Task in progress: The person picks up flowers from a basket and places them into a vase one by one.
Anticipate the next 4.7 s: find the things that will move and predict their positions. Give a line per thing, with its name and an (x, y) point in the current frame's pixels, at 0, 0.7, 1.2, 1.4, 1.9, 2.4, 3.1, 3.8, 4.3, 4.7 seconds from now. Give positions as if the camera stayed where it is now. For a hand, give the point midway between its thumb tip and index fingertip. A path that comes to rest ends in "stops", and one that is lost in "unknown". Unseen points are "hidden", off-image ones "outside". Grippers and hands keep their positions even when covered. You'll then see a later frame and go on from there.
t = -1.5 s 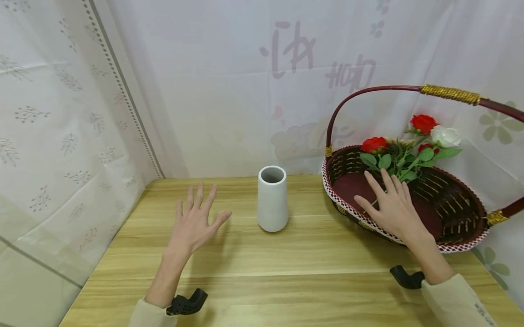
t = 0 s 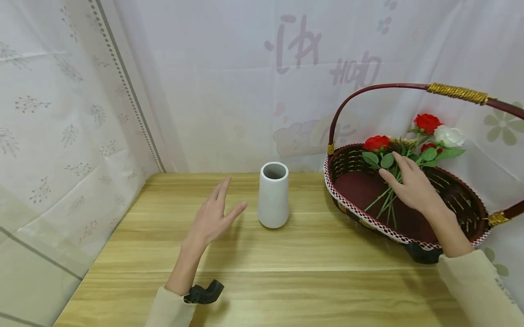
left hand: (230, 190) (241, 191) (244, 192) (245, 192) (249, 192) (252, 192) (258, 194) (269, 191) stops
right hand: (383, 161) (404, 154) (413, 155) (414, 156) (415, 160) (410, 168) (404, 170) (405, 167) (406, 166) (407, 162)

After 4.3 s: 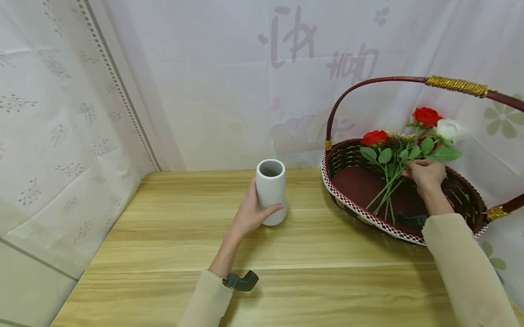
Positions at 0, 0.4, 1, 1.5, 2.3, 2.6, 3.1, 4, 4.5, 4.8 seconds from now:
white rose: (420, 154) (422, 150) (423, 142) (423, 134) (408, 123) (401, 124) (381, 127) (358, 133) (345, 132) (342, 125)
right hand: (405, 161) (406, 157) (407, 149) (408, 140) (394, 131) (386, 131) (367, 138) (344, 146) (335, 144) (334, 135)

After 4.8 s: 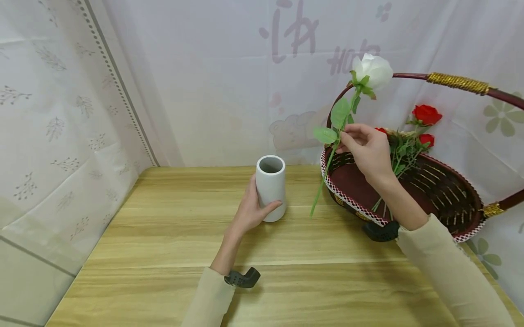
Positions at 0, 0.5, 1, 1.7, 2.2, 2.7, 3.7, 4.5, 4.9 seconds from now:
white rose: (345, 121) (339, 103) (335, 90) (325, 77) (312, 82) (294, 89) (270, 105) (262, 116) (260, 121)
right hand: (335, 132) (330, 113) (326, 97) (314, 82) (301, 88) (285, 96) (263, 114) (257, 126) (257, 132)

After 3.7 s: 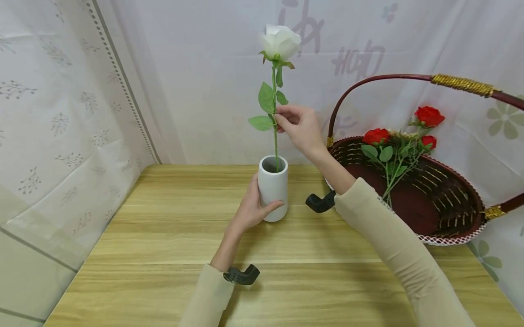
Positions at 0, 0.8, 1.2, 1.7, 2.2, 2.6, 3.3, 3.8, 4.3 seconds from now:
white rose: (274, 104) (266, 115) (264, 120) (264, 128) (262, 134) (261, 135) (260, 138) stops
right hand: (268, 113) (261, 125) (261, 131) (260, 139) (259, 144) (258, 145) (258, 149) stops

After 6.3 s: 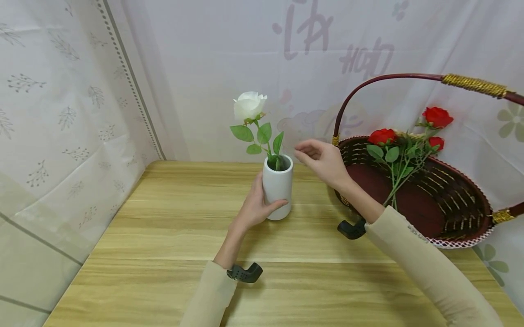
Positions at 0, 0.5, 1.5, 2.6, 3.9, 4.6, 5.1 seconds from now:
right hand: (289, 152) (300, 155) (338, 146) (378, 141) (421, 150) (418, 165) (411, 170)

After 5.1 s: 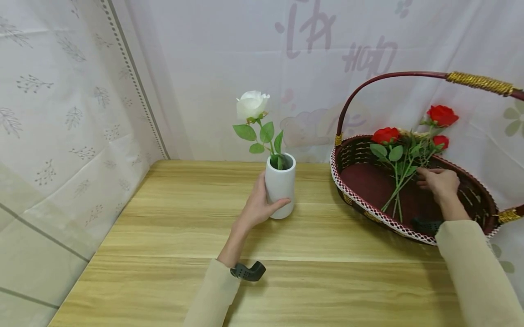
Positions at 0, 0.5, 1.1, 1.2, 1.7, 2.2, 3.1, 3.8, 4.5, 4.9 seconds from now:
small red rose: (422, 164) (422, 164) (427, 166) (428, 165) (440, 160) (447, 153) (441, 135) (426, 138) (413, 135) (403, 135)
right hand: (415, 169) (414, 171) (420, 170) (421, 169) (428, 165) (432, 156) (430, 140) (417, 136) (401, 139) (389, 143)

